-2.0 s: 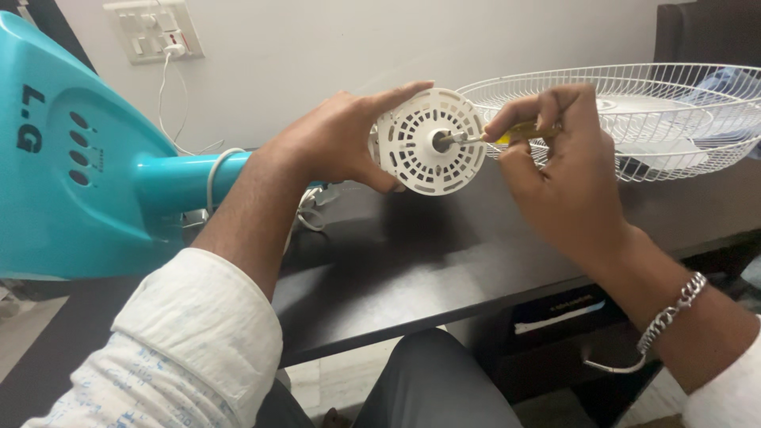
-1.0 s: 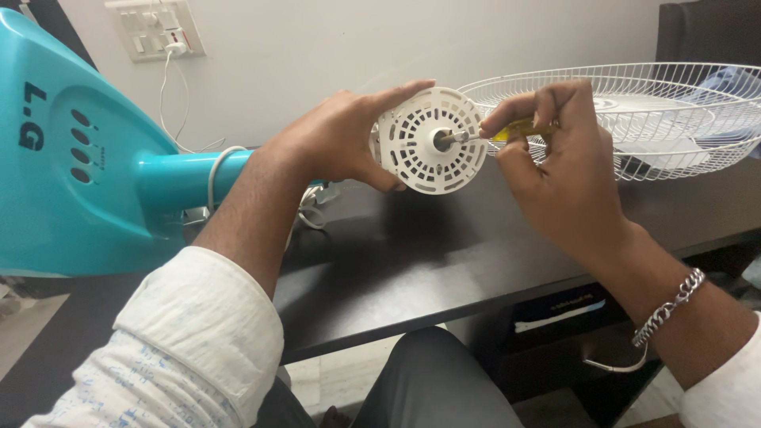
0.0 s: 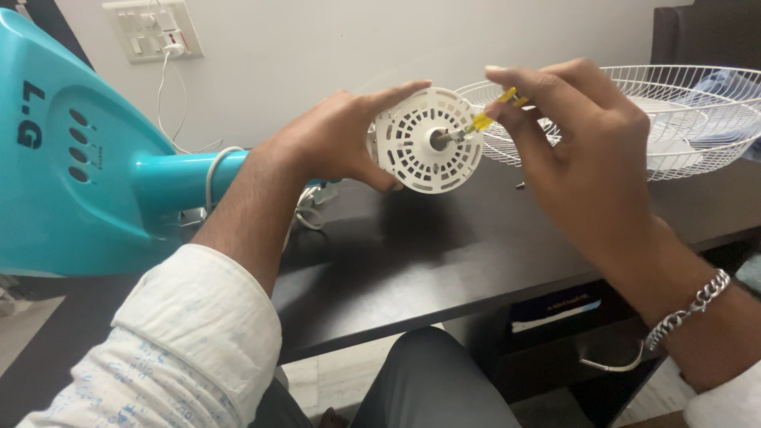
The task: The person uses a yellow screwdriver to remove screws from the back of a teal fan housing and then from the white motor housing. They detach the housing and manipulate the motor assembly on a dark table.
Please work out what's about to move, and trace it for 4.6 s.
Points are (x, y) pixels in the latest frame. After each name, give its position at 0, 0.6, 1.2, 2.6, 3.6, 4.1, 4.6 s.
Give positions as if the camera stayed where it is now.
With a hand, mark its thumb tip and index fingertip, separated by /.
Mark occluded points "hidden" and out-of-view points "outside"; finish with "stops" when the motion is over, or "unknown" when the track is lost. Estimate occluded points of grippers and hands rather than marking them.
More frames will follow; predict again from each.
yellow screwdriver: (490, 114) (494, 108) (489, 110) (497, 121) (502, 111) (509, 110) (510, 129)
right hand: (494, 106)/(496, 69) (497, 83)/(507, 39) (497, 95)/(497, 57) (498, 118)/(496, 90) (508, 108)/(512, 54) (513, 102)/(524, 71) (523, 105)/(537, 83)

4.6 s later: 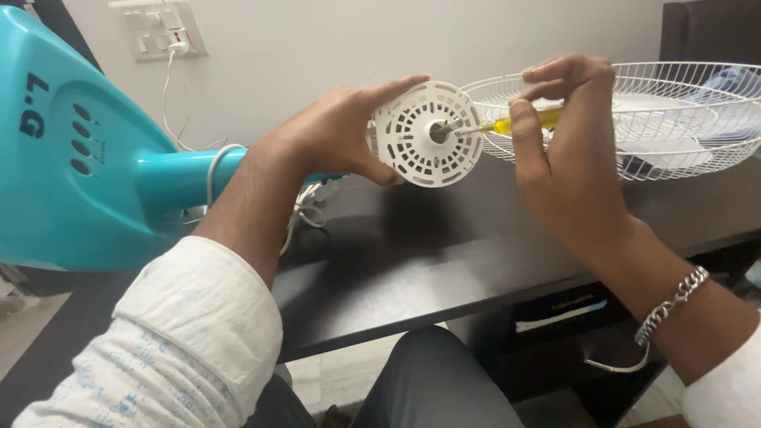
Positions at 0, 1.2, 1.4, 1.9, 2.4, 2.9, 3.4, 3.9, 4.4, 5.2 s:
yellow screwdriver: (509, 124) (493, 121) (496, 117) (488, 98) (499, 119) (503, 101) (482, 112) (484, 114) (490, 115) (490, 110)
right hand: (521, 99)/(535, 77) (550, 83)/(507, 141) (569, 66)/(530, 141) (533, 56)/(513, 65) (567, 82)/(523, 137) (594, 45)/(542, 74) (455, 132)/(483, 108) (505, 104)/(500, 84) (495, 109)/(510, 70) (504, 99)/(510, 62)

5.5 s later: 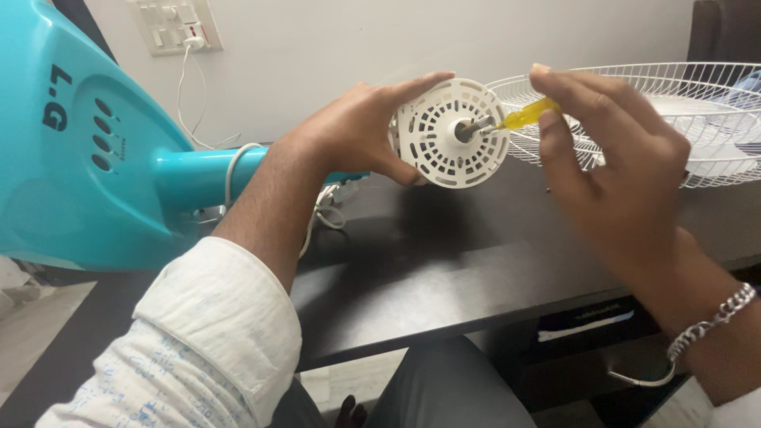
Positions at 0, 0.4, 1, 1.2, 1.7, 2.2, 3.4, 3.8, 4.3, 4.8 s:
yellow screwdriver: (526, 115) (523, 121) (523, 111) (530, 103) (539, 114) (538, 112) (530, 103) (530, 104) (538, 111) (537, 105)
right hand: (533, 114)/(539, 76) (512, 128)/(525, 82) (534, 103)/(545, 54) (550, 86)/(555, 55) (557, 95)/(564, 45) (535, 102)/(565, 31) (545, 100)/(555, 42) (533, 96)/(550, 47) (562, 95)/(556, 30) (520, 101)/(556, 51)

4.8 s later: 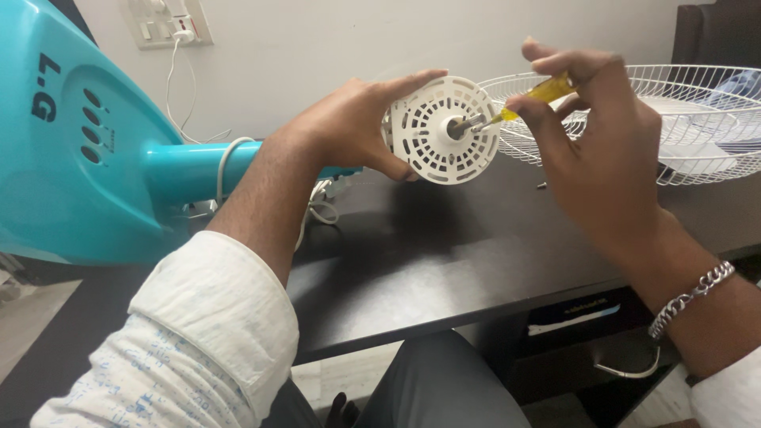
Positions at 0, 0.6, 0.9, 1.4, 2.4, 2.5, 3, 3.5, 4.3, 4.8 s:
teal table fan with white motor housing: (206, 171) (207, 172) (205, 172) (207, 172) (207, 172) (209, 171) (210, 175) (209, 175) (201, 178) (187, 179)
yellow screwdriver: (529, 101) (523, 106) (521, 103) (525, 99) (581, 121) (578, 117) (526, 129) (513, 124) (517, 124) (511, 155)
small metal screw: hidden hidden hidden hidden hidden hidden hidden hidden (475, 134) (480, 94)
left hand: (398, 177)/(445, 68) (399, 177)/(445, 69) (400, 178)/(445, 69) (399, 178)/(445, 68) (398, 178)/(447, 69) (401, 178)/(449, 69) (401, 181)/(449, 73) (400, 183)/(451, 77) (400, 176)/(444, 68) (408, 148)/(420, 74)
right hand: (512, 98)/(548, 47) (517, 98)/(538, 40) (542, 96)/(544, 35) (541, 87)/(549, 28) (571, 95)/(572, 68) (555, 93)/(554, 87) (476, 150)/(492, 135) (478, 156)/(491, 141) (479, 140)/(489, 124) (460, 196)/(479, 94)

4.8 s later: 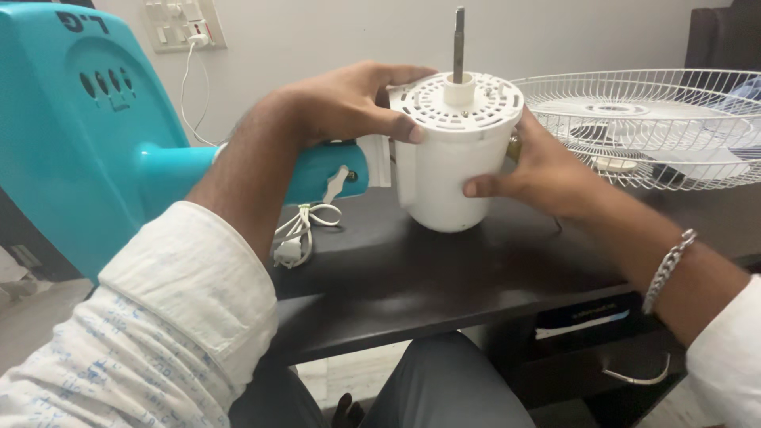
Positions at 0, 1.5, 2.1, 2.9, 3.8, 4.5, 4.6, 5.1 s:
teal table fan with white motor housing: (196, 175) (197, 171) (198, 179) (175, 162) (339, 183) (336, 189) (338, 189) (322, 191)
yellow screwdriver: (518, 155) (543, 127) (568, 85) (564, 69) (577, 78) (579, 90) (579, 92) (578, 97)
small metal screw: (489, 93) hidden (508, 85) hidden hidden (507, 87) (502, 87) (493, 86)
left hand: (416, 146)/(428, 73) (481, 86)/(478, 70) (491, 92)/(486, 82) (511, 90)/(495, 53) (490, 100)/(495, 92) (483, 97)/(469, 91) (483, 98)/(466, 89) (468, 90)/(472, 80)
right hand: (467, 196)/(487, 93) (490, 120)/(499, 74) (522, 89)/(514, 83) (524, 86)/(512, 82) (535, 84)/(526, 76) (518, 106)/(517, 92) (518, 108)/(512, 93) (515, 120)/(507, 93)

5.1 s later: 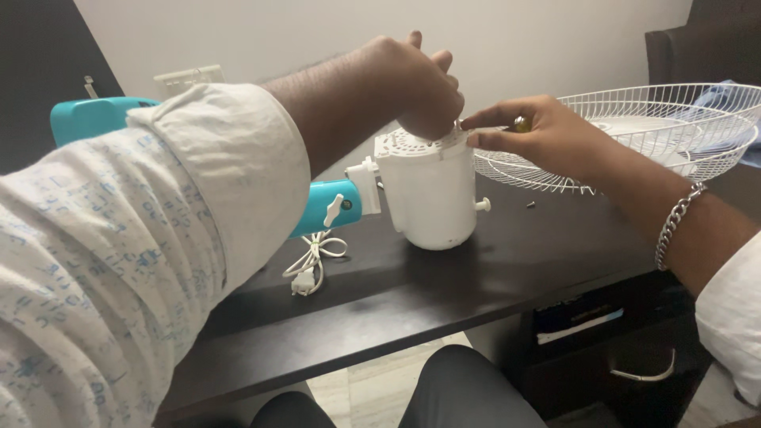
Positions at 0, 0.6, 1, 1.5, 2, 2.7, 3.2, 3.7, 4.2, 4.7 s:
teal table fan with white motor housing: (321, 207) (311, 209) (306, 207) (317, 208) (309, 208) (231, 220) (231, 220) (231, 220) (231, 220) (219, 218)
yellow screwdriver: (522, 125) (520, 134) (520, 131) (518, 137) (517, 140) (616, 175) (636, 211) (584, 188) (568, 199) (543, 197)
small metal screw: (457, 124) (462, 125) (460, 123) (460, 123) hidden hidden (554, 170) (532, 208) stops
left hand: (435, 129)/(440, 120) (442, 127)/(445, 121) (447, 133)/(442, 127) (439, 126)/(442, 128) (449, 108)/(441, 105) (577, 97)/(580, 103) (563, 167)/(552, 160) (416, 66)/(403, 70) (348, 144)/(333, 131) (424, 175)/(384, 138)
right hand: (474, 147)/(469, 127) (473, 158)/(471, 127) (473, 158)/(470, 127) (471, 163)/(467, 127) (467, 146)/(469, 131) (603, 80)/(578, 110) (571, 176)/(560, 171) (540, 221)/(541, 209) (544, 211)/(538, 203) (472, 201)/(490, 159)

